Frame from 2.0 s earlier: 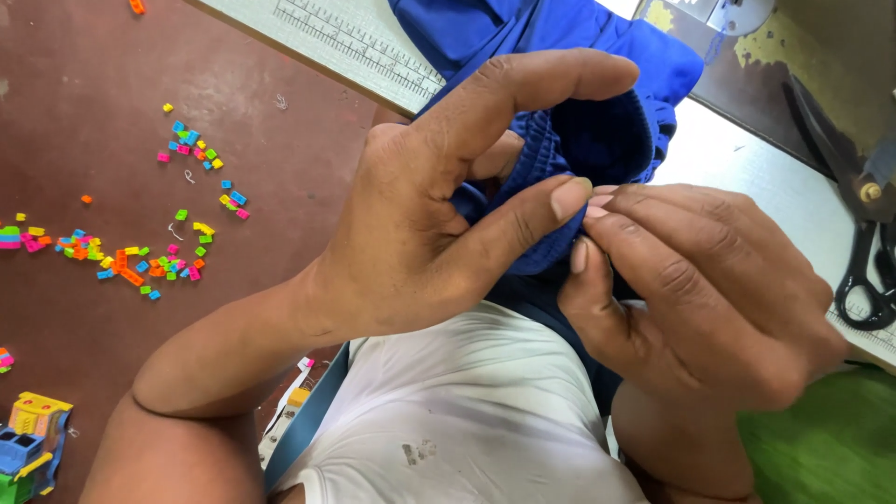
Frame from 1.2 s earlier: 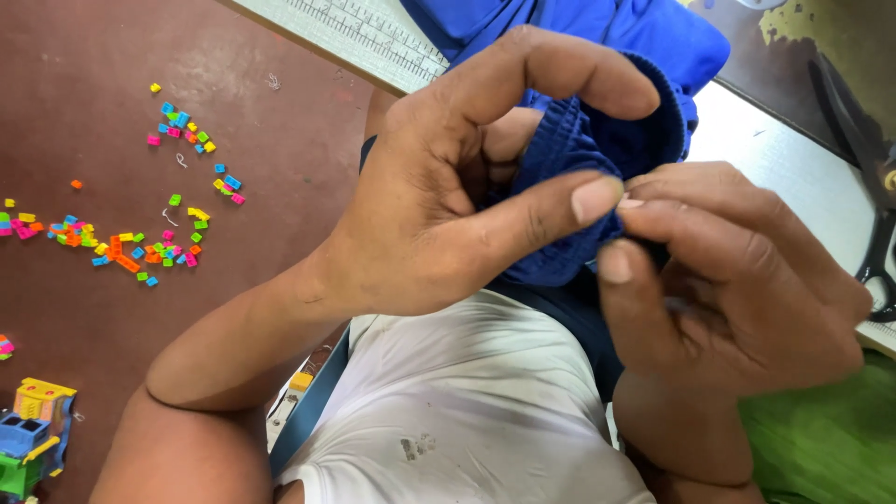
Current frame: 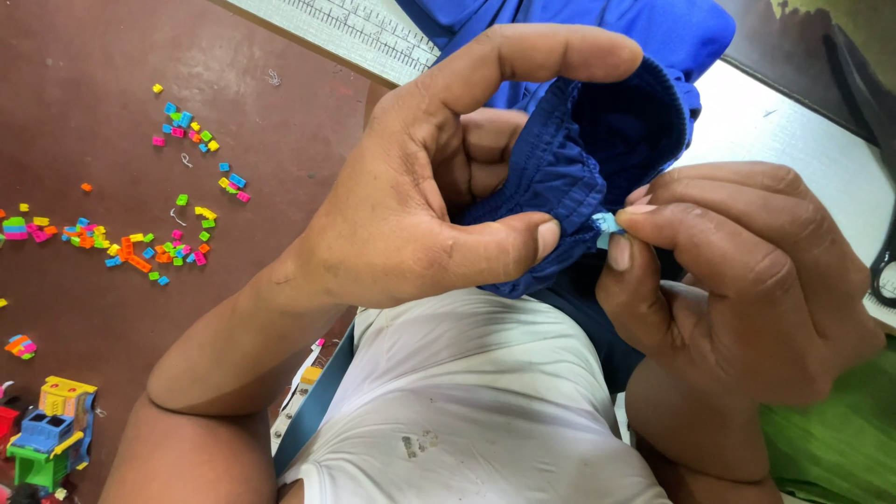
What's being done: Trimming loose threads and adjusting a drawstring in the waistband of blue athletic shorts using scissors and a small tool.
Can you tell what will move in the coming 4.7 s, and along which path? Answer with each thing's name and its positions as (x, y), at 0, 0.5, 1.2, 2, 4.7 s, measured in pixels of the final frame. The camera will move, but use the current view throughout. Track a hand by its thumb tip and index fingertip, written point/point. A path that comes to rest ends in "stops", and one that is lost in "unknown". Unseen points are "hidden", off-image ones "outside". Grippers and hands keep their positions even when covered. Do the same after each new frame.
blue athletic shorts: (574, 126) (579, 164) (595, 164) (592, 154) (589, 129)
left hand: (559, 228)/(619, 60) (594, 229)/(617, 139) (596, 237)/(628, 124) (566, 194)/(602, 123) (605, 209)/(602, 89)
right hand: (632, 228)/(646, 216) (651, 230)/(670, 214) (652, 259)/(651, 243) (611, 227)/(637, 218) unknown

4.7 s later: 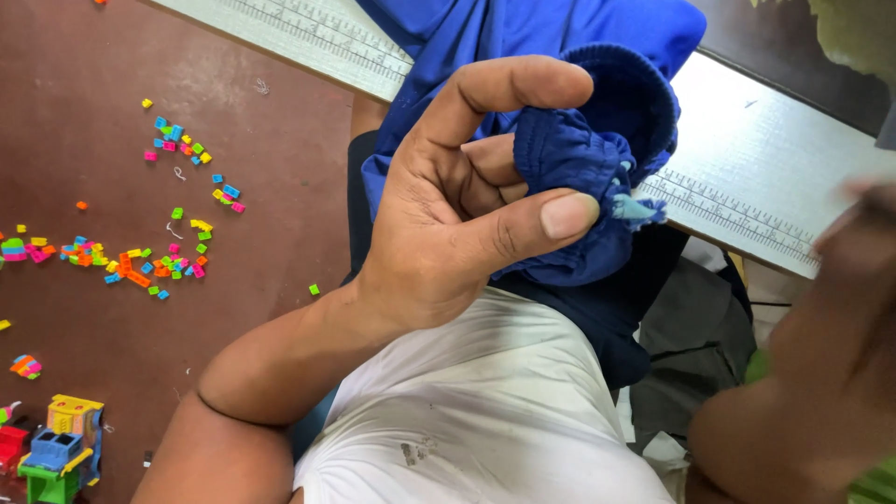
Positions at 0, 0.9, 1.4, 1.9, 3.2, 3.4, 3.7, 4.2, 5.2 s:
blue athletic shorts: (560, 129) (582, 152) (588, 154) (591, 160) (581, 166) (575, 169) (575, 181) (565, 161) (589, 157)
small dark thread snips: hidden (662, 289) (662, 290) (658, 287) (730, 295) (728, 308) (712, 318) (760, 272) (694, 219)
left hand: (580, 211)/(572, 87) (599, 232)/(581, 127) (599, 233)/(577, 128) (603, 234)/(578, 137) (626, 212)/(581, 139) (627, 220)/(592, 148) (630, 251)/(623, 156) (619, 229)/(625, 105) (656, 206)/(627, 107)

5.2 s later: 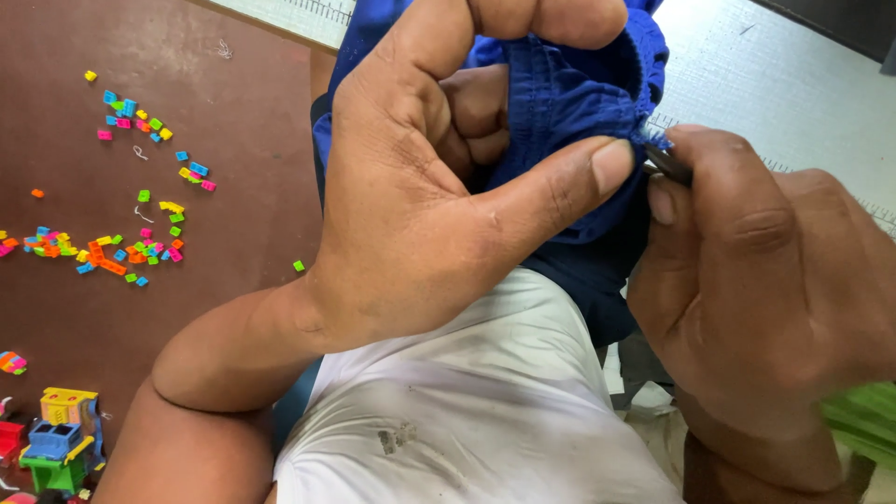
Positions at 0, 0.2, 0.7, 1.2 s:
blue athletic shorts: (546, 98) (544, 100) (541, 106) (536, 120)
small dark thread snips: (675, 168) (670, 174) (669, 178) (706, 278)
left hand: (627, 154)/(591, 30) (620, 157)/(592, 30) (617, 163)/(595, 51) (605, 188)/(602, 71)
right hand: (672, 191)/(686, 130) (664, 192)/(678, 140) (669, 195)/(666, 147) (625, 177)/(641, 182)

